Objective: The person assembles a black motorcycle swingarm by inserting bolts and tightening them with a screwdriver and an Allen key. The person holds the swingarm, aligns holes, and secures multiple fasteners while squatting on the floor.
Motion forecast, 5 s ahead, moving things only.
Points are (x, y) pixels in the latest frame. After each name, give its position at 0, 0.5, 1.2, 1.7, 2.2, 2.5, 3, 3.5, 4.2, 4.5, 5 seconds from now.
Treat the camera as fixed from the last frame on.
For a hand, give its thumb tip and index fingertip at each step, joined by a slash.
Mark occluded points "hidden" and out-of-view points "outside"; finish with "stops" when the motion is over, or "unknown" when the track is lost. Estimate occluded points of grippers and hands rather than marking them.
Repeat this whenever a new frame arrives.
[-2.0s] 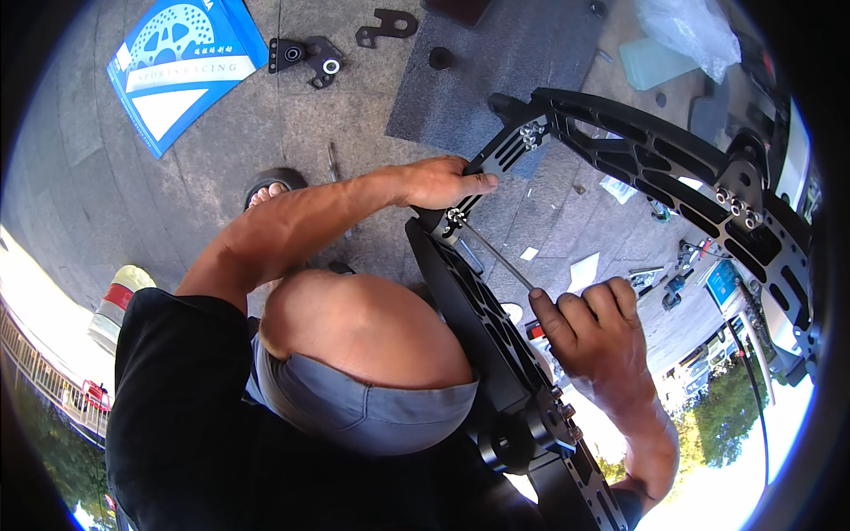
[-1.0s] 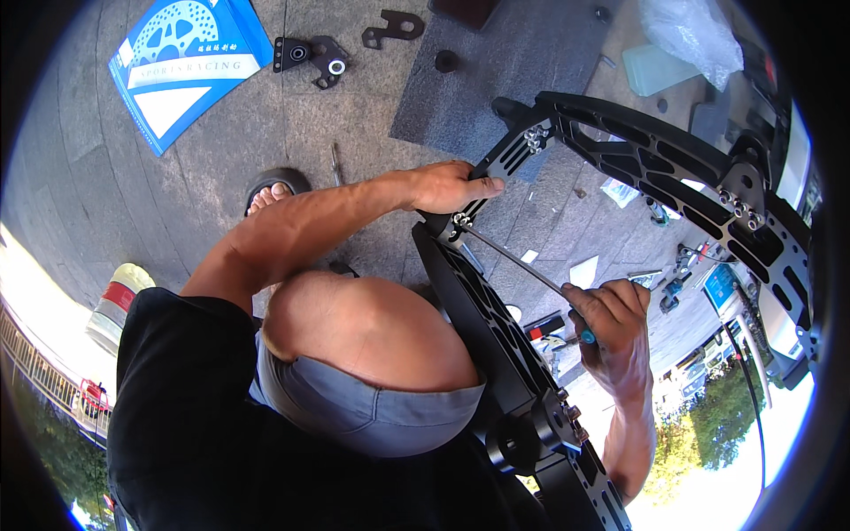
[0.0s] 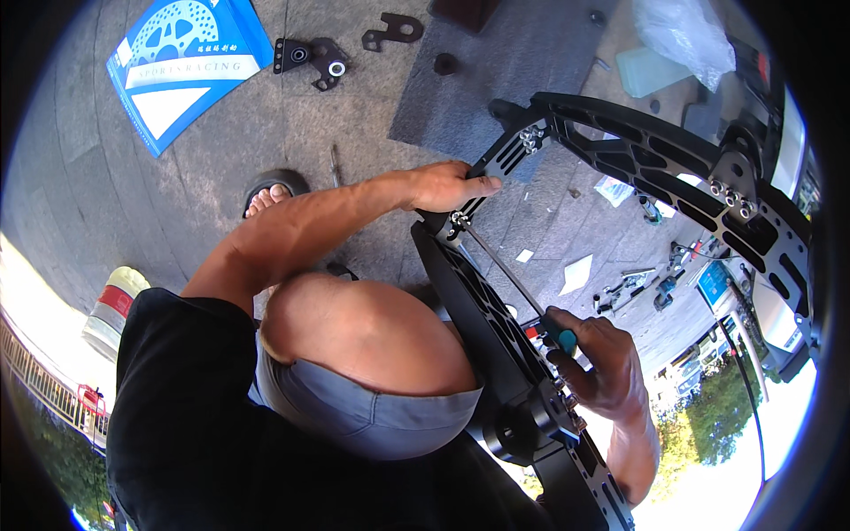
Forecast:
teal T-handle hex driver: (523, 291) (535, 281) (526, 291) (536, 275) (530, 279) (532, 285) (534, 283) (522, 290) (516, 286) (521, 283) (523, 284)
right hand: (568, 352)/(562, 311) (582, 336)/(575, 303) (570, 344)/(563, 324) (577, 330)/(575, 298) (564, 333)/(571, 294) (568, 346)/(569, 319) (575, 334)/(576, 314) (558, 350)/(555, 329) (547, 334)/(538, 305) (542, 328)/(539, 291) (547, 315)/(546, 283)

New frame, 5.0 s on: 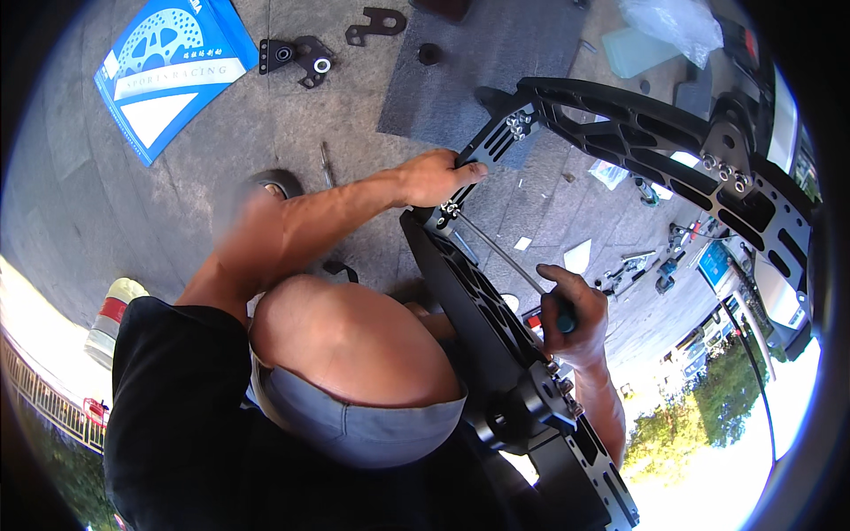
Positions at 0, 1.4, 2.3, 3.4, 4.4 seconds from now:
right hand: (547, 301)/(544, 268) (556, 296)/(549, 285) (538, 306)/(531, 268) (558, 303)/(553, 286) (546, 296)/(539, 284)

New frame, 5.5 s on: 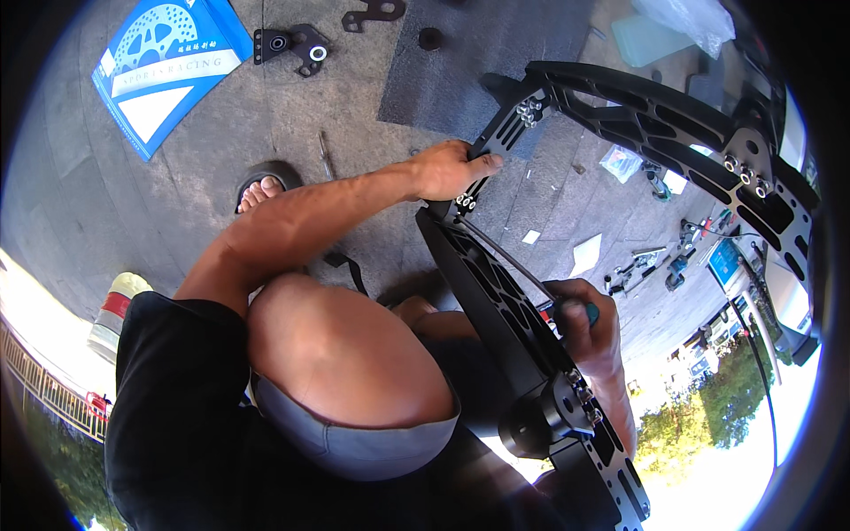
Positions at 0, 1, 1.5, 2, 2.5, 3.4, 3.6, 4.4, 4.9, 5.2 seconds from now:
teal T-handle hex driver: (530, 276) (523, 263) (531, 277) (529, 269) (531, 265) (519, 264) (520, 264) (535, 271) (526, 263) (521, 259)
right hand: (561, 305)/(553, 295) (567, 296)/(551, 271) (563, 298)/(543, 282) (564, 313)/(557, 281) (568, 297)/(558, 281) (558, 316)/(541, 281) (553, 314)/(541, 272) (562, 329)/(560, 284) (565, 308)/(553, 273) (571, 288)/(548, 263)

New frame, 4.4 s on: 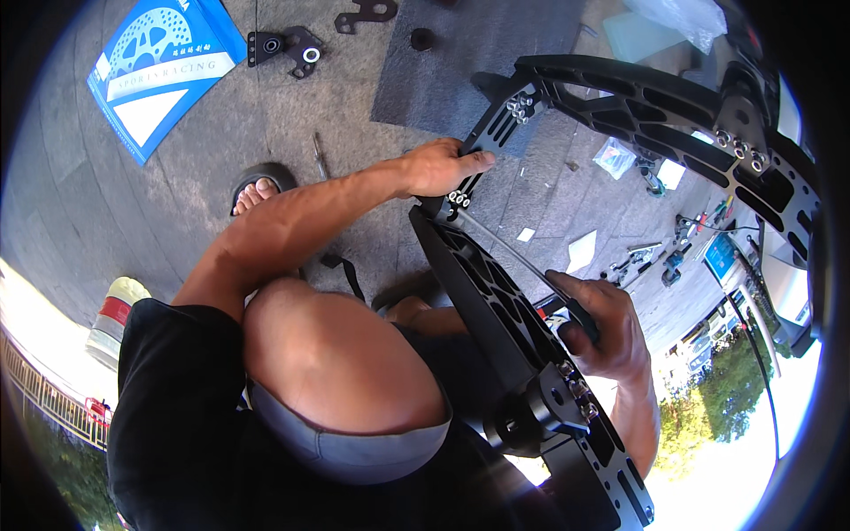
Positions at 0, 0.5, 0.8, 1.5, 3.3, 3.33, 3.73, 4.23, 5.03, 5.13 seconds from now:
teal T-handle hex driver: (530, 267) (520, 258) (516, 254) (505, 262) (522, 269) (522, 269) (523, 268) (537, 252) (529, 256) (530, 257)
right hand: (559, 324)/(555, 279) (561, 303)/(548, 268) (567, 283)/(542, 258) (544, 308)/(517, 275) (590, 295)/(560, 273) (593, 293)/(561, 271) (587, 293)/(562, 284) (617, 293)/(577, 275) (564, 307)/(564, 277) (574, 300)/(573, 276)

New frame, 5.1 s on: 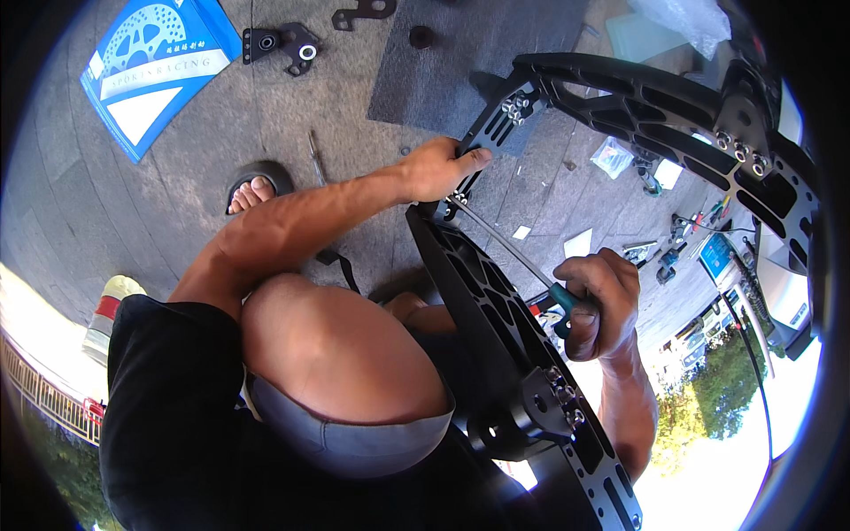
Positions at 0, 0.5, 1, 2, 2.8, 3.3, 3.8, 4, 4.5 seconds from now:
black motorcycle swingarm: (495, 126) (492, 129) (493, 135) (500, 107) (491, 172) (451, 156) (456, 131) (471, 134) (572, 303)
teal T-handle hex driver: (526, 262) (521, 256) (569, 220) (516, 203) stops
left hand: (495, 153)/(462, 172) (490, 161)/(469, 173) (485, 172)/(477, 168) (479, 167)/(482, 114) (506, 272)/(487, 176) (488, 245)/(479, 154) (491, 224)/(480, 144) (502, 228)/(493, 136) (597, 311)/(597, 202)
right hand: (568, 303)/(568, 279) (541, 341)/(546, 286) (594, 252)/(592, 239) (575, 363)/(588, 319) (554, 313)/(564, 289) (529, 276)/(532, 252) (521, 255)/(514, 229) (515, 266)/(505, 248) (631, 301)/(679, 274)

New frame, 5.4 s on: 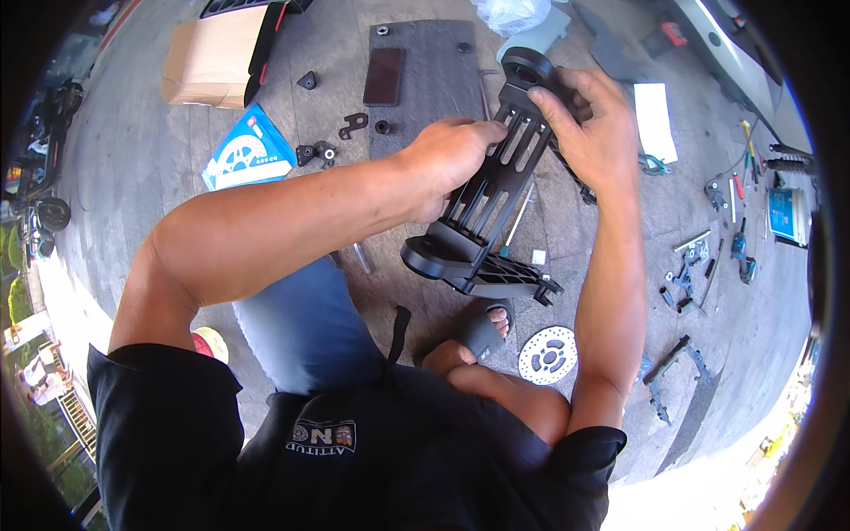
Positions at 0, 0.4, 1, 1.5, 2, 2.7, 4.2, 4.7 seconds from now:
black motorcycle swingarm: (497, 189) (487, 174) (463, 164) (461, 158) (446, 141) (451, 143) (477, 174) (481, 178)
left hand: (506, 128)/(506, 139) (497, 98)/(492, 128) (473, 82)/(478, 119) (492, 92)/(479, 96) (457, 92)/(434, 99) (460, 109)/(426, 92) (481, 112)/(466, 117) (459, 139)/(456, 128)
right hand: (535, 98)/(557, 74) (548, 94)/(554, 77) (517, 115)/(499, 118) (498, 123)/(488, 117) (464, 124)/(454, 116) (464, 130)/(467, 116) (496, 151)/(503, 140) (488, 185)/(494, 164)

